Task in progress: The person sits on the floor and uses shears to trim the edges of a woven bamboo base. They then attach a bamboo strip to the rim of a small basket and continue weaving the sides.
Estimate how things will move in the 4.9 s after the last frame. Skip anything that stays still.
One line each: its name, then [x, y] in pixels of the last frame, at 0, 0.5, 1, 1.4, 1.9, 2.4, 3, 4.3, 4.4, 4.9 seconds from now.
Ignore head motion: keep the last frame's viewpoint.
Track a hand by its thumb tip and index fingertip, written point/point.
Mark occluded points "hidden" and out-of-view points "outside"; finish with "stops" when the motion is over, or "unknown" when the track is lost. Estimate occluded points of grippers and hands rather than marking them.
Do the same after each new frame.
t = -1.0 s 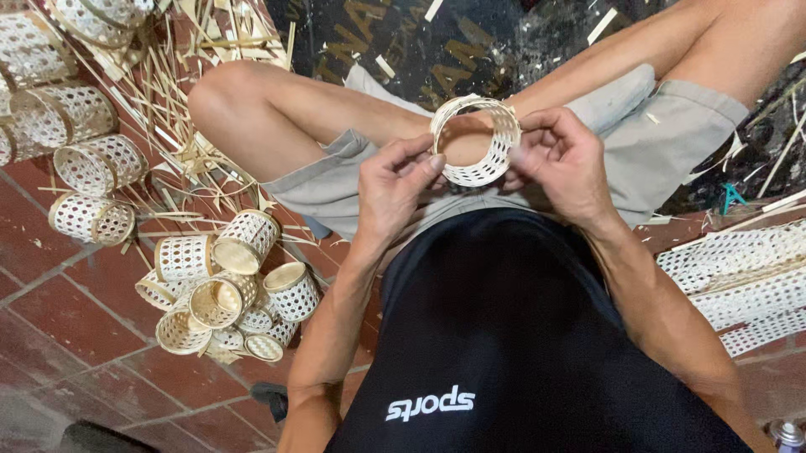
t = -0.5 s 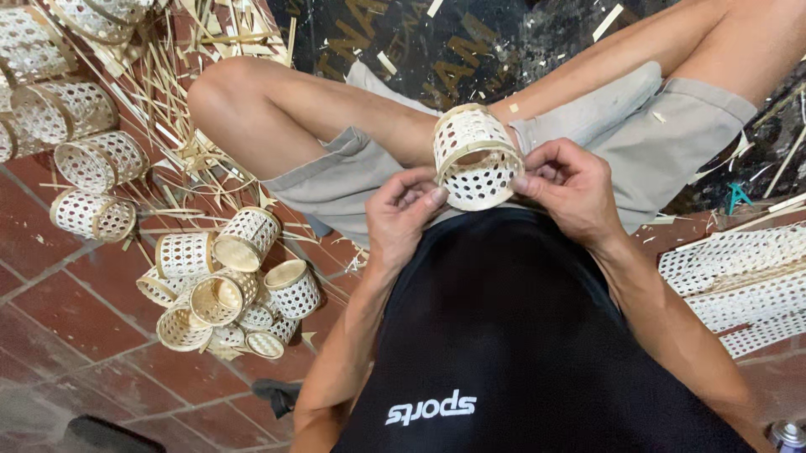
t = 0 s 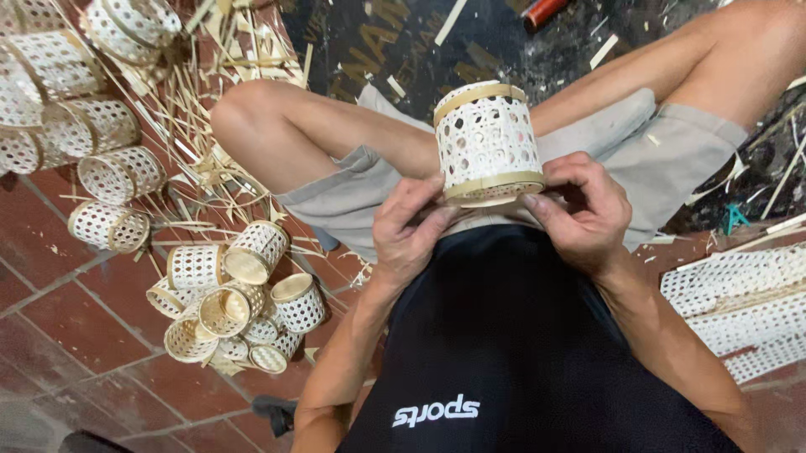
small woven bamboo basket: [487, 145] [477, 94] [453, 49] [460, 56] [461, 59] [468, 78] [465, 77] [461, 67] [462, 65] [467, 53]
left hand: [451, 211]/[440, 181] [439, 121]/[433, 100] [432, 43]/[419, 11] [445, 25]/[437, 30] [444, 30]/[437, 37] [435, 85]/[431, 70] [438, 92]/[430, 73] [435, 85]/[428, 81] [433, 86]/[427, 81] [410, 47]/[424, 32]
right hand: [530, 194]/[550, 181] [518, 112]/[527, 101] [463, 26]/[466, 2] [467, 24]/[475, 21] [463, 21]/[473, 24] [502, 71]/[508, 67] [494, 92]/[505, 77] [449, 109]/[456, 98] [445, 107]/[451, 97] [533, 47]/[524, 32]

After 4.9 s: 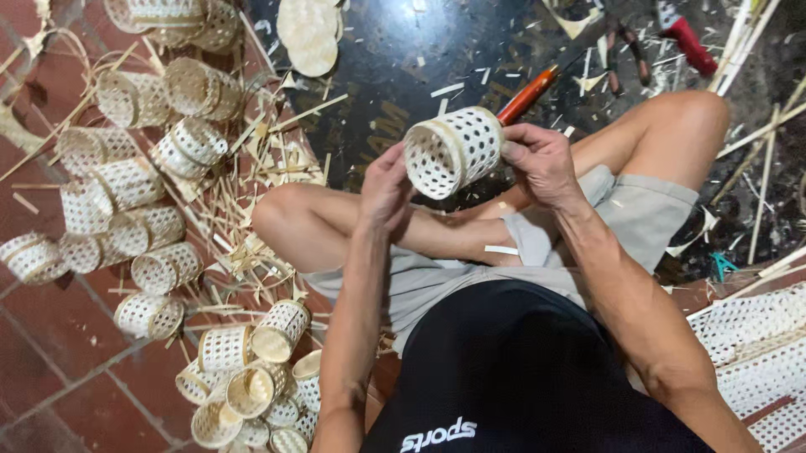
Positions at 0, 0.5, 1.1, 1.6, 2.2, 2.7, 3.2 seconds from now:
thin bamboo rim ring: hidden hidden [454, 150] [457, 153] [468, 180] [460, 182] [459, 182]
left hand: [408, 152]/[418, 139] [430, 143]/[417, 129] [434, 153]/[430, 146] [432, 155]/[429, 143] [447, 184]/[438, 167] [434, 192]/[434, 182] [431, 188]/[427, 172]
right hand: [505, 145]/[496, 134] [504, 118]/[505, 131] [474, 146]/[478, 139] [469, 146]/[485, 139] [489, 160]/[493, 148] [488, 172]/[479, 156] [480, 182]/[474, 177]

